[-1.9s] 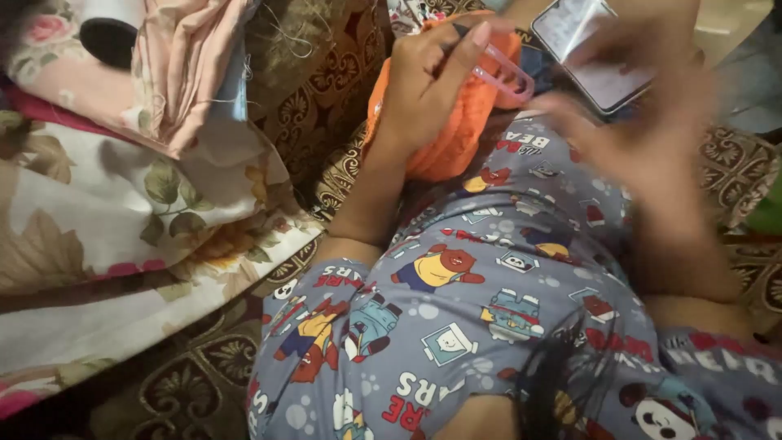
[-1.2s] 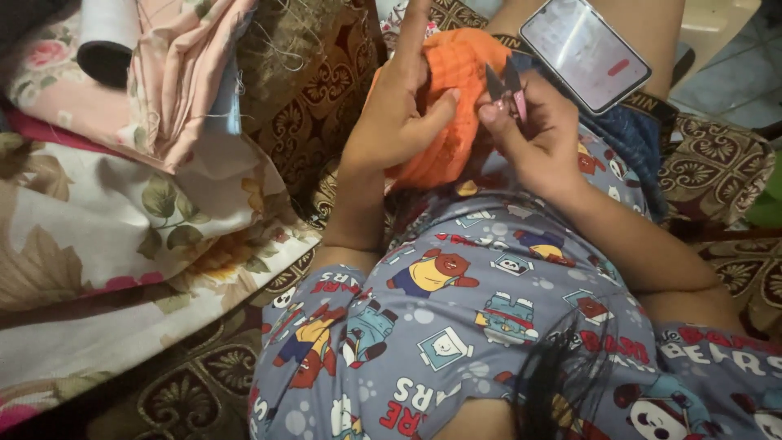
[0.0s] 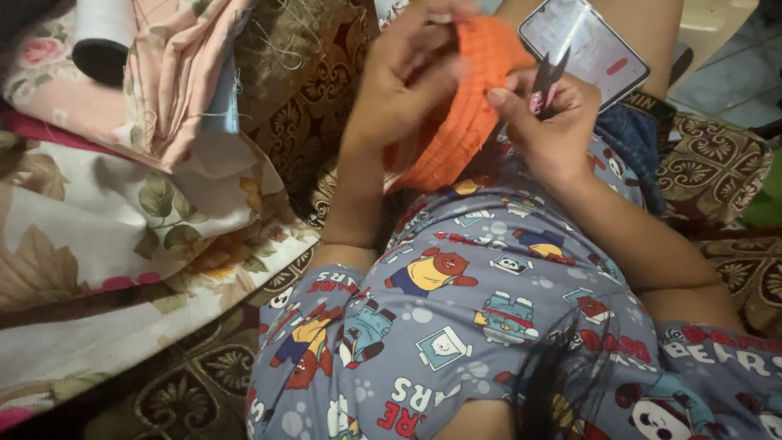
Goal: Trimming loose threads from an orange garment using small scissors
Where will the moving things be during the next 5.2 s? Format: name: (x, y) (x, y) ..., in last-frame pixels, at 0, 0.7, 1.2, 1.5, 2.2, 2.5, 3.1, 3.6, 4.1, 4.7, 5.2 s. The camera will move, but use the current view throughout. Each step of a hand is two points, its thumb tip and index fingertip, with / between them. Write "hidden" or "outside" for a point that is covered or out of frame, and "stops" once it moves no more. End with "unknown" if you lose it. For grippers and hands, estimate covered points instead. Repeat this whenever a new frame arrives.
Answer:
orange garment: (462, 110) (471, 105) (462, 101) (471, 97) (459, 101) (452, 95) (460, 116) (446, 124) stops
pink-handled thread snips: (545, 88) (567, 70) (571, 66) (579, 65) (559, 69) (570, 61) (603, 37) (510, 109) (514, 109) (510, 113) (517, 110)
left hand: (463, 61)/(471, 18) (486, 82)/(493, 83) (486, 91)/(499, 81) (508, 89)/(502, 68) (494, 76)/(488, 77) (505, 60)/(504, 64) (473, 81)/(473, 89) (453, 92)/(446, 101) (460, 96)/(448, 102) (465, 104)/(458, 111) (458, 80)/(448, 88)
right hand: (493, 91)/(509, 96) (523, 86)/(526, 73) (504, 81)/(528, 65) (511, 80)/(530, 58) (495, 83)/(510, 74) (507, 73)/(520, 51) (629, 57)/(579, 53) (479, 119)/(508, 101) (481, 114)/(519, 102) (485, 114)/(516, 111) (483, 118)/(516, 104)

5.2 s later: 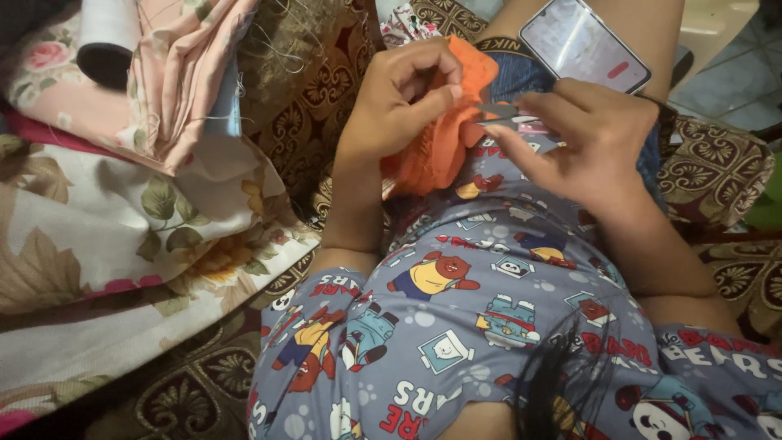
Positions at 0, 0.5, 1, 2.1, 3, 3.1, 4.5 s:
orange garment: (446, 132) (446, 132) (449, 137) (453, 138) (453, 112) (454, 109) (448, 134)
pink-handled thread snips: (518, 115) (522, 113) (525, 113) (524, 113) (536, 103) (533, 104) (518, 111)
left hand: (459, 85)/(449, 93) (462, 88)/(454, 97) (471, 91)/(464, 103) (475, 92)/(466, 101) (501, 109)/(476, 95) (499, 110)/(471, 96) (468, 80)/(455, 91)
right hand: (484, 123)/(517, 109) (491, 112)/(526, 102) (491, 112)/(525, 106) (495, 104)/(525, 110) (485, 104)/(497, 104) (481, 105)/(497, 109) (494, 111)/(510, 110)

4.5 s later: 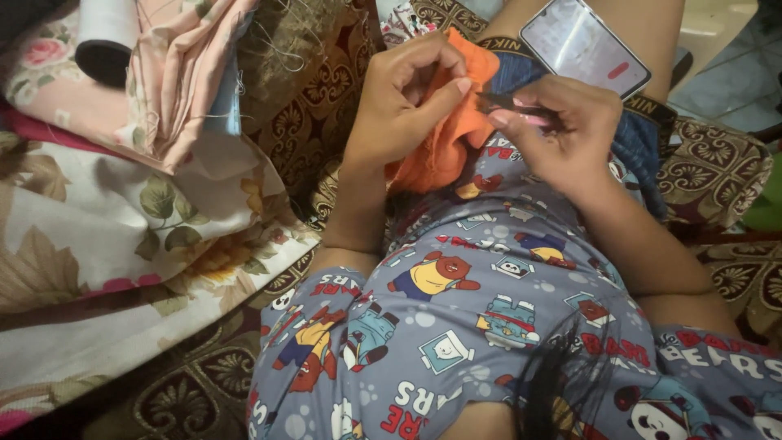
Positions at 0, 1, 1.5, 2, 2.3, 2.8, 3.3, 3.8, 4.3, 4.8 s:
left hand: (470, 78)/(457, 89) (473, 81)/(464, 93) (479, 87)/(470, 96) (478, 84)/(465, 97) (478, 88)/(467, 98) (478, 93)/(468, 106) (469, 93)/(458, 104) (470, 82)/(457, 93) (471, 84)/(458, 94) (475, 86)/(462, 99)
right hand: (496, 110)/(512, 108) (496, 99)/(534, 111) (498, 95)/(534, 115) (494, 101)/(540, 114) (495, 101)/(540, 114) (493, 103)/(541, 121) (486, 111)/(528, 126) (495, 105)/(535, 114) (499, 101)/(537, 114) (498, 94)/(542, 122)

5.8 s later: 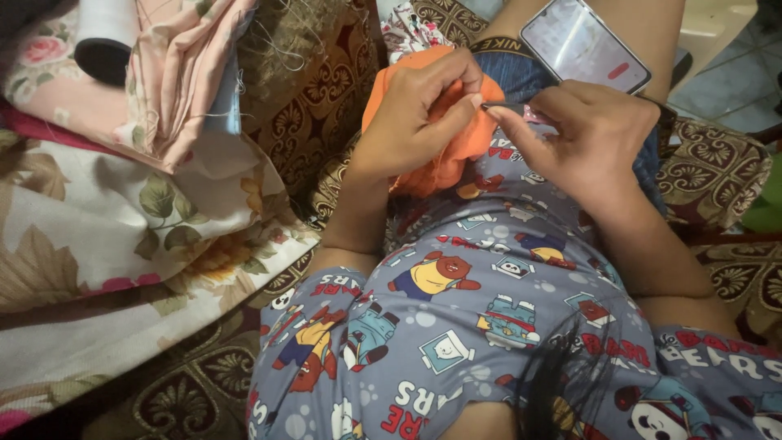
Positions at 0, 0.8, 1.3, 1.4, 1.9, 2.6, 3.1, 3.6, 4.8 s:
orange garment: (459, 139) (459, 135) (464, 140) (464, 140) (451, 129) (451, 103) (483, 98) (486, 109) (484, 111)
pink-handled thread snips: (523, 111) (524, 112) (524, 113) (523, 112) (526, 111) (472, 166) (553, 79) (574, 78) (569, 87)
left hand: (470, 98)/(464, 105) (471, 86)/(461, 101) (479, 95)/(471, 107) (479, 93)/(472, 104) (455, 93)/(467, 100) (435, 61)/outside (471, 32)/(488, 12) (496, 70)/(499, 76) (506, 82)/(500, 88)
right hand: (492, 102)/(545, 130) (494, 107)/(538, 124) (492, 104)/(543, 131) (493, 102)/(544, 134) (476, 117)/(528, 137) (489, 145)/(482, 145) (517, 72)/(541, 87) (520, 79)/(550, 110) (534, 64)/(557, 111)

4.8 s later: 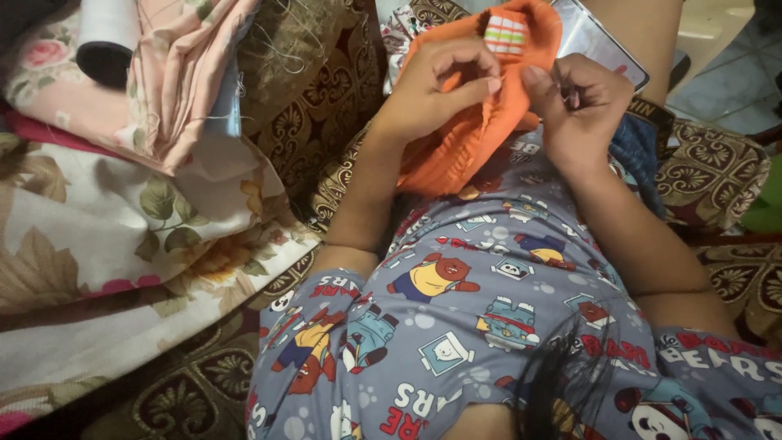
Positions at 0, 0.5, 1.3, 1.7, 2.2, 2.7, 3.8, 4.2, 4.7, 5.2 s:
orange garment: (483, 112) (482, 110) (474, 119) (473, 124) stops
pink-handled thread snips: (567, 88) (558, 76) (526, 108) (524, 115) (524, 119) (525, 121) (532, 117) (530, 117) stops
left hand: (504, 83)/(498, 89) (482, 76)/(478, 87) (476, 96)/(464, 97) (475, 104)/(468, 109) (477, 101)/(463, 111) (474, 108)/(468, 114) (477, 99)/(467, 107) (482, 106)/(471, 113) stops
right hand: (532, 65)/(555, 112) (533, 80)/(545, 71) (497, 107)/(549, 116) (493, 110)/(552, 126) (490, 120)/(544, 117) (486, 115)/(559, 137) (502, 113)/(559, 125) (497, 106)/(558, 138) (499, 112)/(552, 127) (496, 111)/(555, 136)

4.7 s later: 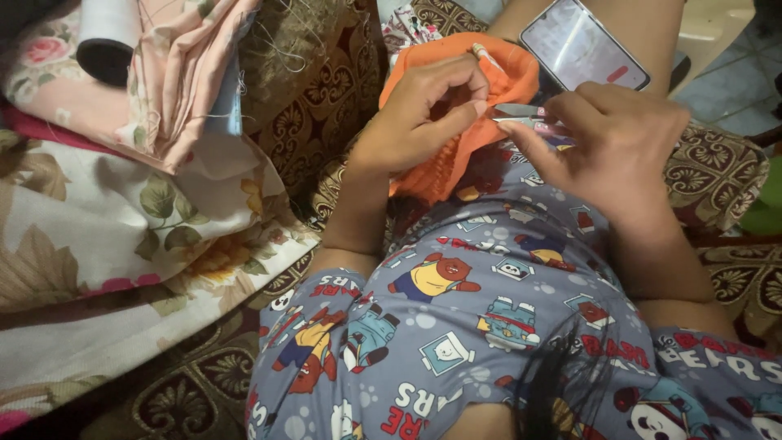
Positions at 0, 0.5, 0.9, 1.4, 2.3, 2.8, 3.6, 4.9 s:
orange garment: (474, 126) (475, 129) (471, 121) (465, 112) (470, 122) (467, 125) stops
pink-handled thread snips: (533, 119) (529, 120) (553, 125) (544, 117) (550, 107) (538, 104) (537, 110) (528, 111)
left hand: (486, 101)/(474, 112) (486, 105)/(477, 114) (475, 97)/(466, 109) (511, 124)/(475, 104) (494, 81)/(487, 91) (481, 83)/(473, 95) (482, 95)/(480, 102) (485, 96)/(481, 101)
right hand: (503, 115)/(556, 129) (499, 114)/(559, 138) (510, 146)/(545, 131) (493, 105)/(508, 104) (509, 92)/(526, 105) (507, 106)/(553, 117) (506, 98)/(557, 123) (499, 102)/(559, 132)

